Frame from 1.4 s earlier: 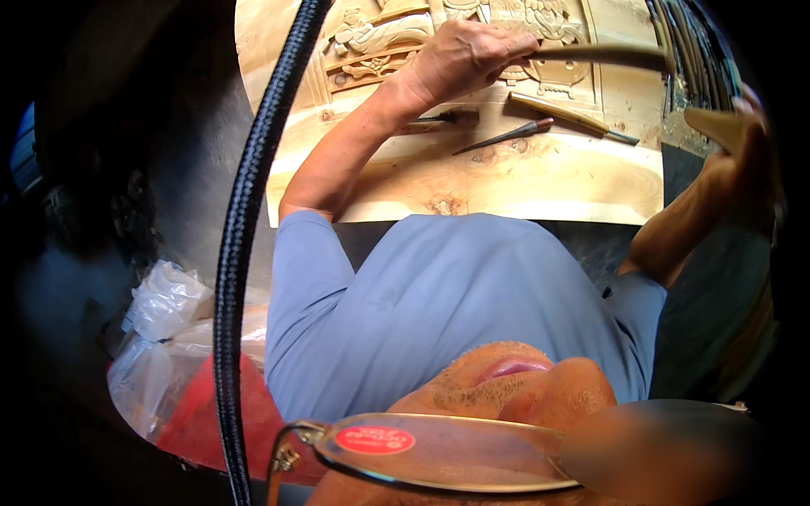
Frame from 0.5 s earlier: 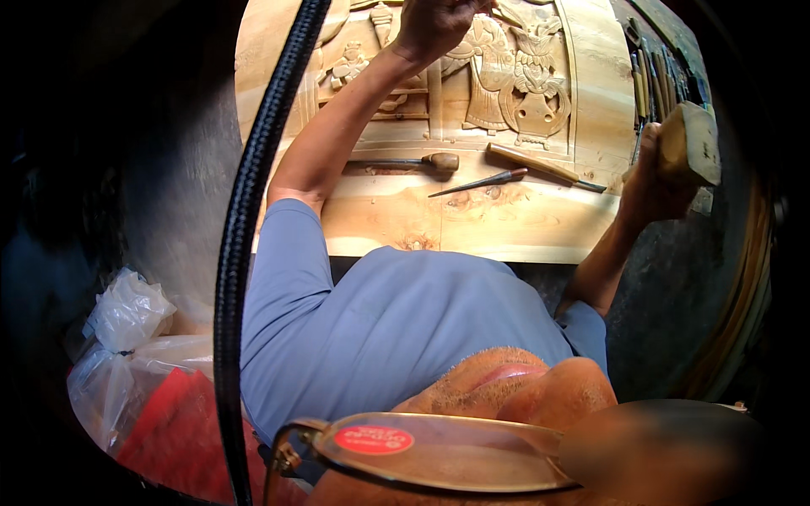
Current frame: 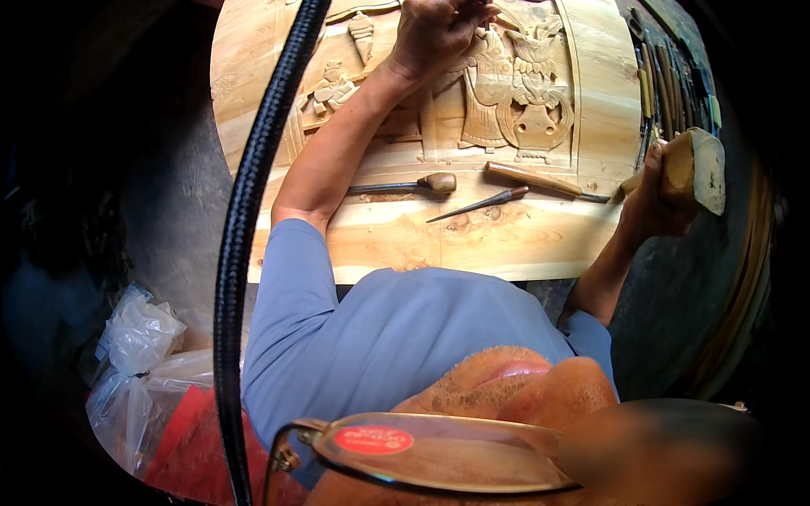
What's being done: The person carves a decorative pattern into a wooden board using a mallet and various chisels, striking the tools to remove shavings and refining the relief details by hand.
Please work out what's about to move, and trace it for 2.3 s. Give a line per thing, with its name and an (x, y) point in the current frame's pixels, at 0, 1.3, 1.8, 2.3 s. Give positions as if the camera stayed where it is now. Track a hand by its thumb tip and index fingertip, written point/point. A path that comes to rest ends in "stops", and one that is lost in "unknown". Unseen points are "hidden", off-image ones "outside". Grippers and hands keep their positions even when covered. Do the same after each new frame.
wooden mallet: (683, 175) (770, 210) (759, 210) (746, 191)
long-handled narrow chisel: (491, 13) outside outside outside
left hand: (481, 9)/outside outside outside (463, 0)/outside

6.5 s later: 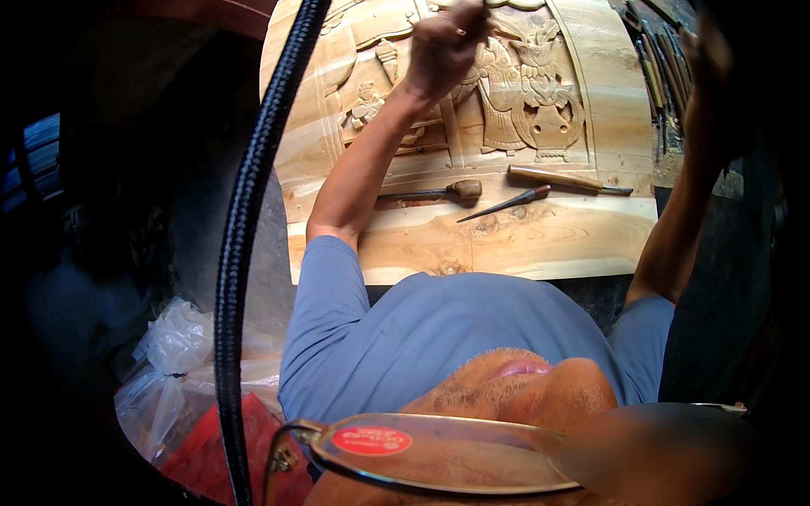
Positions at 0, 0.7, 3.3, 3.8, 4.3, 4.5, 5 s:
wooden mallet: hidden (702, 108) hidden (686, 112) (678, 107) (679, 106) (678, 94)
long-handled narrow chisel: (478, 13) (372, 59) (337, 79) (398, 58) (420, 64) (423, 68) (429, 65)
left hand: (482, 23)/(483, 13) (381, 59)/(377, 54) (406, 80)/(401, 73) (467, 71)/(468, 64) (490, 76)/(489, 73) (492, 79)/(489, 74) (501, 81)/(495, 78)

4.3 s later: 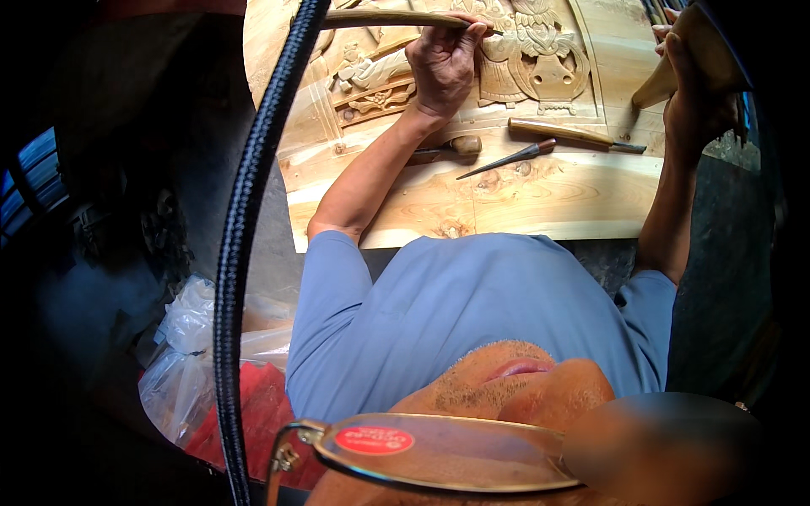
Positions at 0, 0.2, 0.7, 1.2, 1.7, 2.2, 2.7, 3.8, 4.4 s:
wooden mallet: (690, 61) (691, 59) (690, 46) (740, 168) (606, 39) (676, 27) (608, 14) (607, 38) (607, 38)
long-handled narrow chisel: (405, 19) (408, 23) (412, 21) (515, 53) (506, 38) outside (270, 78) (499, 152) (494, 219)
left hand: (482, 26)/(480, 23) (485, 29)/(481, 24) (494, 31)/(487, 28) (516, 52)/(510, 43) (505, 46)/(496, 41) (410, 6)/(408, 1) (355, 80)/(336, 58) (463, 200)/(462, 181) (467, 227)/(473, 213)
right hand: (671, 39)/(684, 27) (663, 42)/(673, 32) (653, 36)/(678, 27) unknown

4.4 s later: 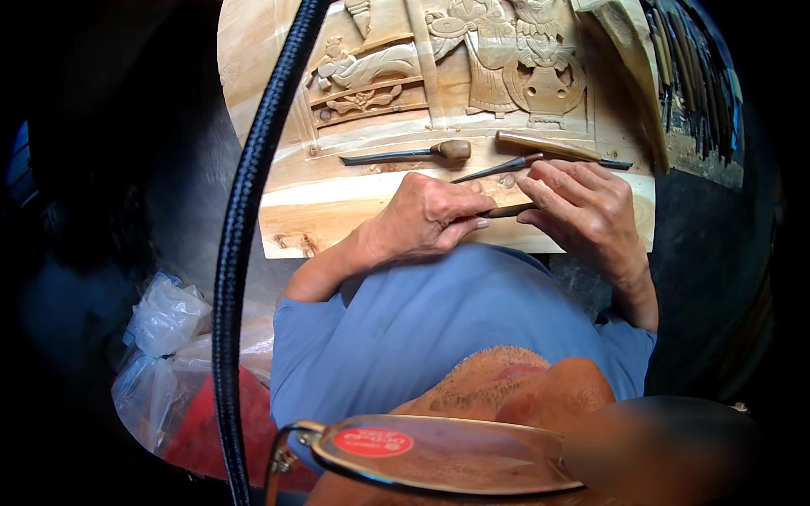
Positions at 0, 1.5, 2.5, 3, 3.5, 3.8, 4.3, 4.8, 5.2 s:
long-handled narrow chisel: (513, 210) (568, 176) (566, 182) stops
gouge with bulbous wooden handle: (408, 154) (408, 154) (413, 152) (449, 155) (466, 161) stops
flat chisel with thick wooden handle: (562, 149) (562, 149) (549, 135) (564, 131) (570, 133) (585, 146) stops
left hand: (483, 222)/(491, 209) (452, 167)/(451, 154) (413, 164)/(408, 151) (434, 162)/(432, 162) (422, 131)/(419, 122) (270, 92)/(252, 84) (254, 94)/(261, 103) stops
right hand: (534, 217)/(528, 179) (592, 181)/(583, 161) (575, 149)/(561, 126) (585, 141)/(573, 122) (594, 138)/(587, 114) (632, 92)/(635, 74) (618, 65)/(631, 34) stops

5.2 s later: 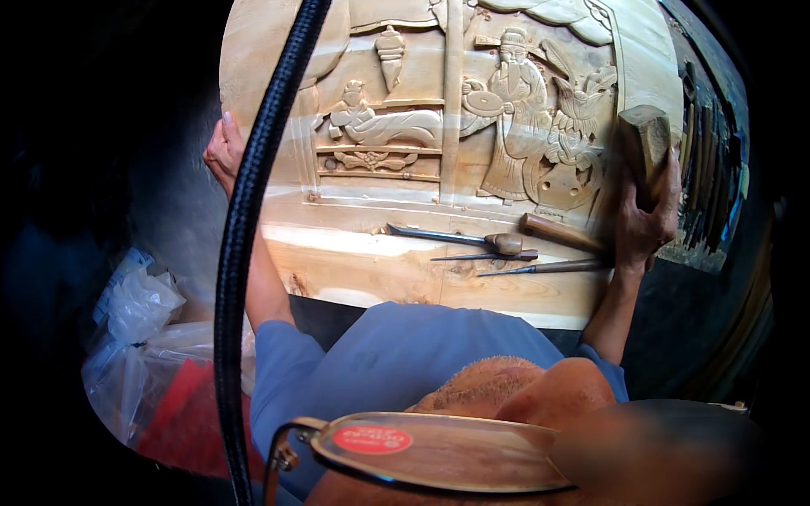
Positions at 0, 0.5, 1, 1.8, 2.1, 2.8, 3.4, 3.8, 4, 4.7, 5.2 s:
wooden mallet: (647, 149) (650, 151) (651, 152) (660, 150) (661, 152) (664, 150) (670, 148) (655, 140) (675, 152) (666, 148) (679, 163)
carved wooden relief board: (452, 145) (451, 151) (451, 153) (468, 161) stops
left hand: (228, 114)/(237, 118) (231, 109)/(237, 117) (234, 106)/(242, 113) (256, 107)/(258, 113) (249, 124)/(248, 109) (252, 122)/(256, 110) (278, 144)/(260, 129) (397, 308)/(386, 305) (384, 276)/(380, 273) (398, 262)/(396, 259) (384, 271)/(385, 268)
right hand: (635, 169)/(673, 151) (638, 172)/(674, 152) (640, 170)/(675, 151) (646, 170)/(681, 152) (647, 169)/(681, 154) (650, 168)/(685, 155) (646, 164)/(681, 150) (644, 164)/(678, 148) (667, 181)/(699, 165) (650, 177)/(685, 161) (655, 174)/(693, 162)

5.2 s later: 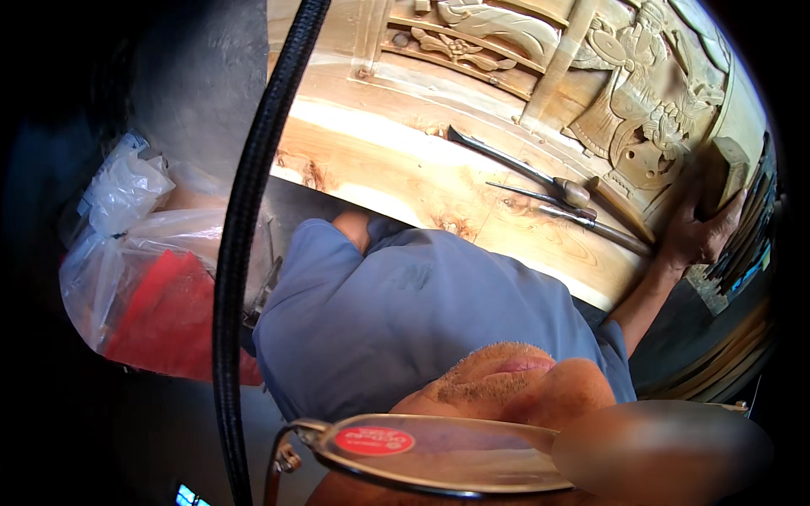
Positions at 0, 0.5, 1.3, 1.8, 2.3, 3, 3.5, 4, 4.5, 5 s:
wooden mallet: (721, 177) (719, 162) (719, 182) (729, 170) (730, 152) (743, 122) (730, 152) stops
left hand: (373, 172)/(374, 170) (341, 147)/(347, 145) outside outside outside outside stops
right hand: (702, 173)/(741, 187) (705, 172)/(742, 181) (706, 182)/(742, 195) (708, 177)/(744, 193) (721, 165)/(753, 169) (731, 120)/(750, 143) (738, 256)/(739, 252) (718, 245)/(719, 241) (726, 228)/(725, 224) (735, 154)/(755, 164)

